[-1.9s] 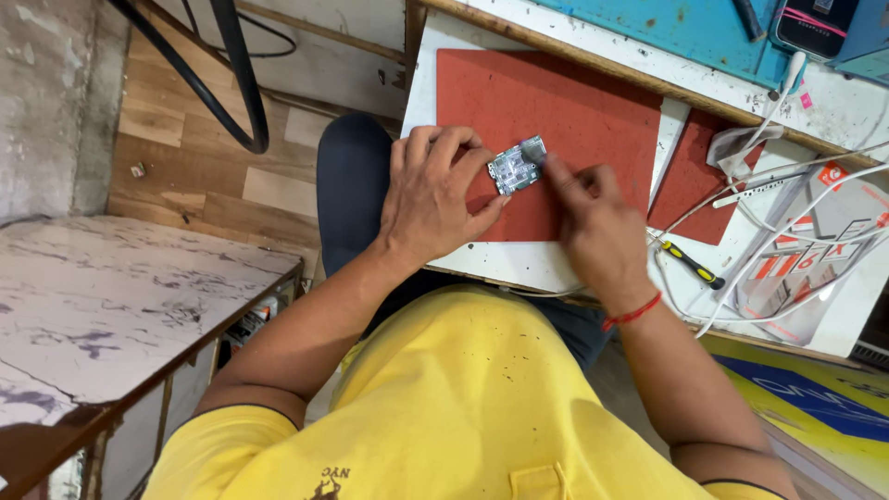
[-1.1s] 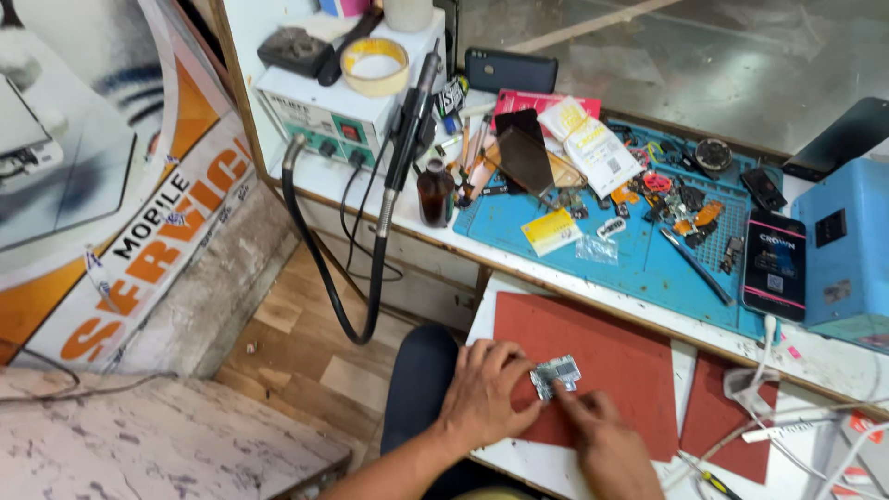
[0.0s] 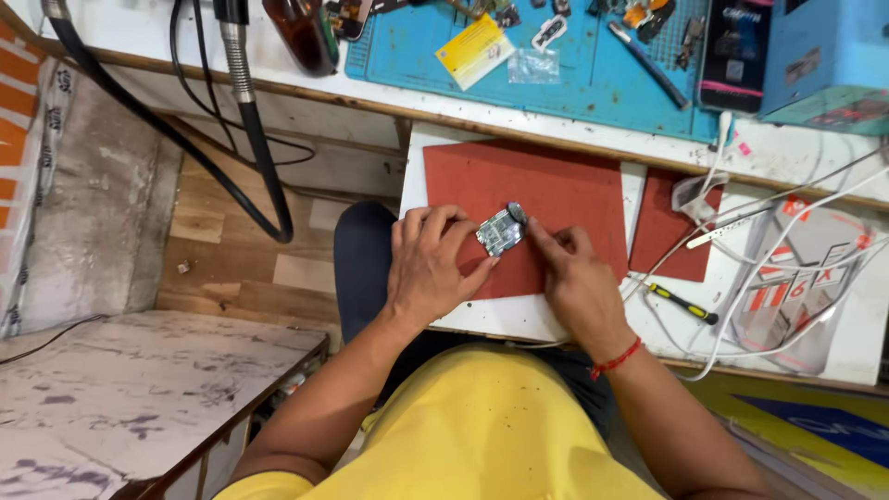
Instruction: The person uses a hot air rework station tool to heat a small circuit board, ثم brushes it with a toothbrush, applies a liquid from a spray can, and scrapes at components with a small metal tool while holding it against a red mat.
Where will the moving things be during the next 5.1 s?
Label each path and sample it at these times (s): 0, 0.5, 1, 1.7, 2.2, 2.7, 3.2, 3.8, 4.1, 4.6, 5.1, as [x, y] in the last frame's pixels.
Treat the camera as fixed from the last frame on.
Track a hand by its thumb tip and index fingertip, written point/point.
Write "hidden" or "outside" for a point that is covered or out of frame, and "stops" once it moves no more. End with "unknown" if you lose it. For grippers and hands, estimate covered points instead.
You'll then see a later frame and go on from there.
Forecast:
purple toothbrush: [539, 237] [528, 225] [503, 225] [505, 246] [509, 239] [512, 254] [510, 242] [529, 229] [504, 243] [516, 245] [529, 210]
left hand: [490, 264]/[474, 227] [485, 255]/[467, 221] [485, 257]/[467, 219] [486, 256]/[469, 210] [485, 253]/[467, 210] [488, 249]/[467, 213] [486, 250]/[467, 214] [487, 251]/[465, 219] [484, 249]/[468, 218] [484, 251]/[469, 219] [482, 258]/[468, 226]
right hand: [552, 274]/[522, 234] [548, 252]/[519, 212] [527, 266]/[500, 222] [530, 271]/[500, 230] [537, 258]/[505, 220] [537, 274]/[510, 233] [540, 267]/[506, 227] [549, 259]/[524, 214] [538, 261]/[507, 219] [537, 268]/[519, 220] [535, 246]/[517, 204]

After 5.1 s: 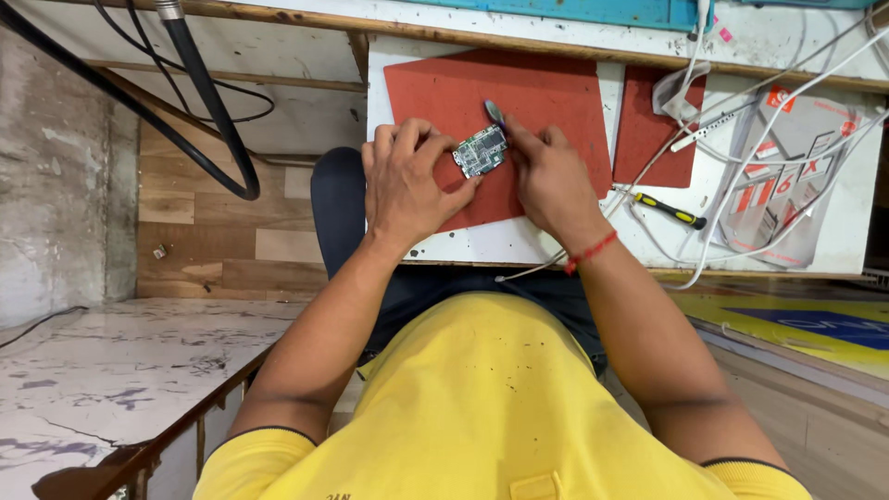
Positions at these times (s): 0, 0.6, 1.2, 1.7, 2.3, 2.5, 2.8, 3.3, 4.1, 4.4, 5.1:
purple toothbrush: [515, 135] [521, 142] [487, 185] [486, 176] [520, 143] [520, 141] [508, 167] [538, 124] [545, 149] [549, 150] [531, 172]
left hand: [471, 188]/[454, 156] [472, 180]/[452, 145] [471, 182]/[453, 143] [469, 177]/[448, 139] [472, 179]/[450, 142] [475, 179]/[453, 146] [474, 179]/[453, 145] [475, 180]/[452, 136] [479, 181]/[460, 132] [478, 182]/[459, 137] [480, 195]/[456, 157]
right hand: [524, 173]/[503, 129] [533, 179]/[506, 132] [519, 200]/[484, 162] [520, 195]/[481, 157] [529, 184]/[497, 144] [536, 186]/[501, 147] [539, 184]/[500, 144] [556, 140]/[501, 134] [570, 157]/[519, 140] [573, 159]/[519, 139] [542, 219]/[514, 171]

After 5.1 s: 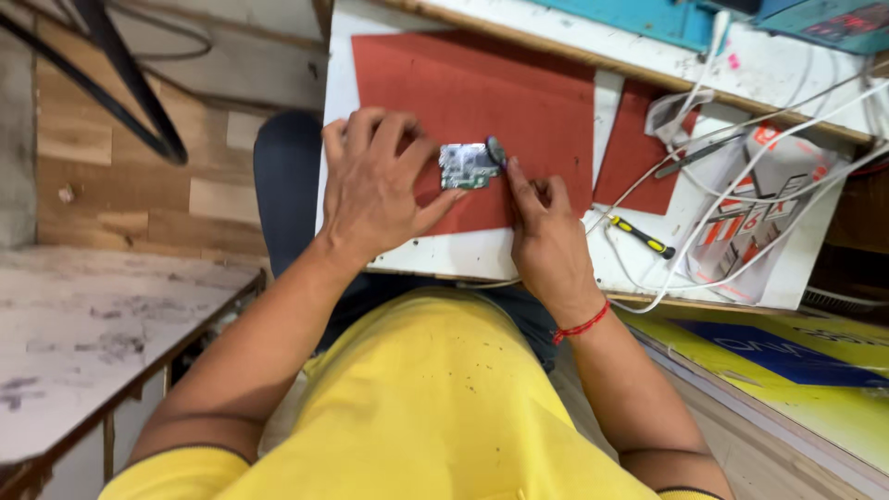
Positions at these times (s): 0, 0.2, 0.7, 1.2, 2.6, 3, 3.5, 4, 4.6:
small green circuit board: [469, 165] [465, 161] [462, 142] stops
purple toothbrush: [515, 181] [506, 178] [490, 166] [507, 161] [513, 149] [491, 191] [499, 161] [520, 146] [494, 169]
left hand: [456, 201]/[434, 156] [455, 197]/[439, 145] [452, 189]/[429, 138] [455, 184]/[429, 145] [458, 185]/[433, 143] [460, 183]/[436, 139] [458, 183]/[437, 142] [459, 188]/[436, 149] [451, 185]/[435, 146]
right hand: [521, 232]/[498, 177] [513, 222]/[490, 171] [504, 206]/[473, 155] [525, 212]/[492, 158] [523, 198]/[488, 152] [513, 221]/[486, 166] [509, 206]/[481, 152] [531, 186]/[496, 142] [526, 184]/[486, 144]

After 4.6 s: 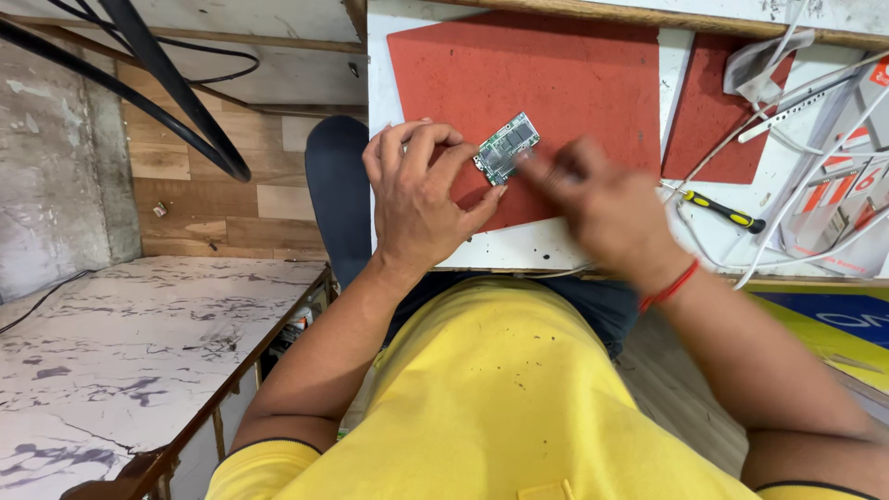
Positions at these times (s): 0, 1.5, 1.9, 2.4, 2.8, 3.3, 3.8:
purple toothbrush: [538, 172] [521, 184] [515, 185] [516, 188] [547, 167] [519, 149] [557, 170]
left hand: [494, 195]/[474, 159] [498, 191]/[470, 147] [489, 197]/[472, 141] [488, 193]/[470, 141] [491, 196]/[472, 146] stops
right hand: [573, 185]/[526, 149] [554, 203]/[511, 161] [551, 201]/[510, 161] [558, 204]/[518, 160] [565, 216]/[532, 162] [545, 198]/[519, 142] [560, 202]/[547, 154]

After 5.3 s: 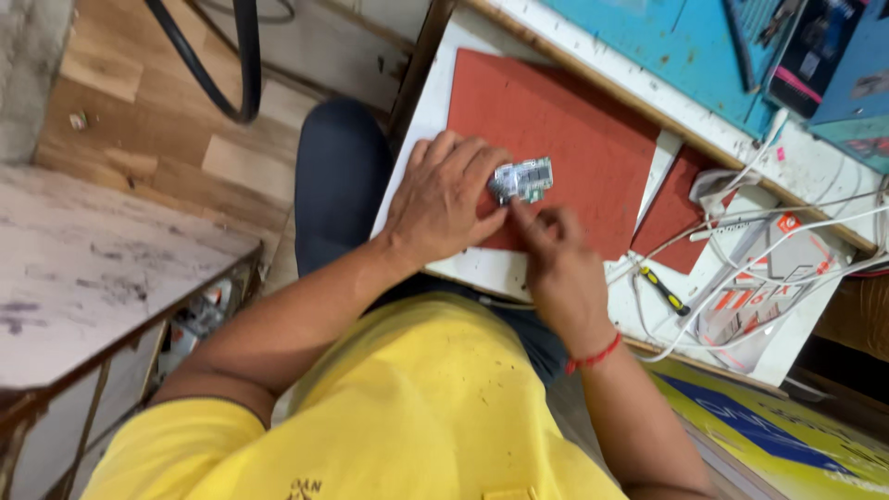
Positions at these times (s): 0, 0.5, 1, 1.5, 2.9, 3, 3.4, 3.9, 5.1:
small green circuit board: [522, 181] [525, 180] [523, 184] [521, 182] [517, 187] [518, 183] [523, 184] [534, 219] [531, 194]
purple toothbrush: [524, 218] [530, 223] [525, 223] [521, 219] [533, 212] [521, 221] [552, 199] [561, 189] [549, 244]
left hand: [503, 214]/[504, 158] [504, 215]/[505, 158] [502, 215]/[504, 162] [503, 215]/[505, 166] [495, 224]/[503, 172] [497, 219]/[505, 165] [502, 220]/[499, 172] [498, 219]/[495, 174] [526, 236]/[528, 156]
right hand: [554, 237]/[527, 191] [549, 251]/[532, 201] [545, 252]/[525, 198] [546, 247]/[524, 195] [550, 246]/[536, 192] [538, 250]/[521, 200] [566, 229]/[545, 180] [575, 208]/[525, 184] [563, 258]/[546, 229]

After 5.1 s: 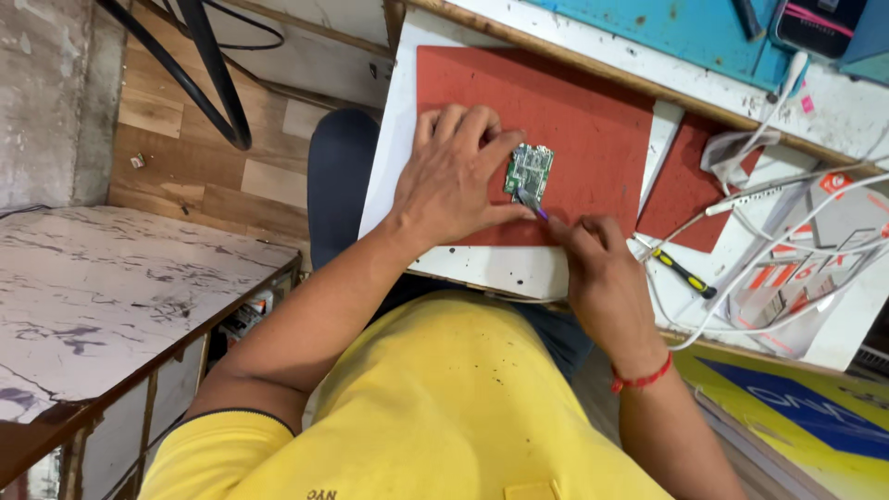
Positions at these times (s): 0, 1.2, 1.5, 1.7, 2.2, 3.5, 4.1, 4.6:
small green circuit board: [528, 172] [530, 167] [531, 171] [538, 171] [517, 175] [513, 155] [515, 150] [513, 146]
purple toothbrush: [553, 222] [554, 202] [556, 206] [566, 200] [592, 216] [520, 192] [535, 184] [533, 172]
left hand: [528, 216]/[520, 134] [527, 212]/[522, 137] [527, 209]/[516, 131] [521, 204]/[519, 138] [494, 198]/[517, 148] [492, 186]/[480, 140] [497, 191]/[483, 144] [493, 195]/[483, 149]
right hand: [570, 236]/[548, 207] [564, 216]/[555, 190] [566, 213]/[553, 188] [568, 209]/[556, 182] [592, 233]/[594, 206] [549, 222]/[524, 164] [551, 228]/[530, 175] [546, 235]/[522, 180]

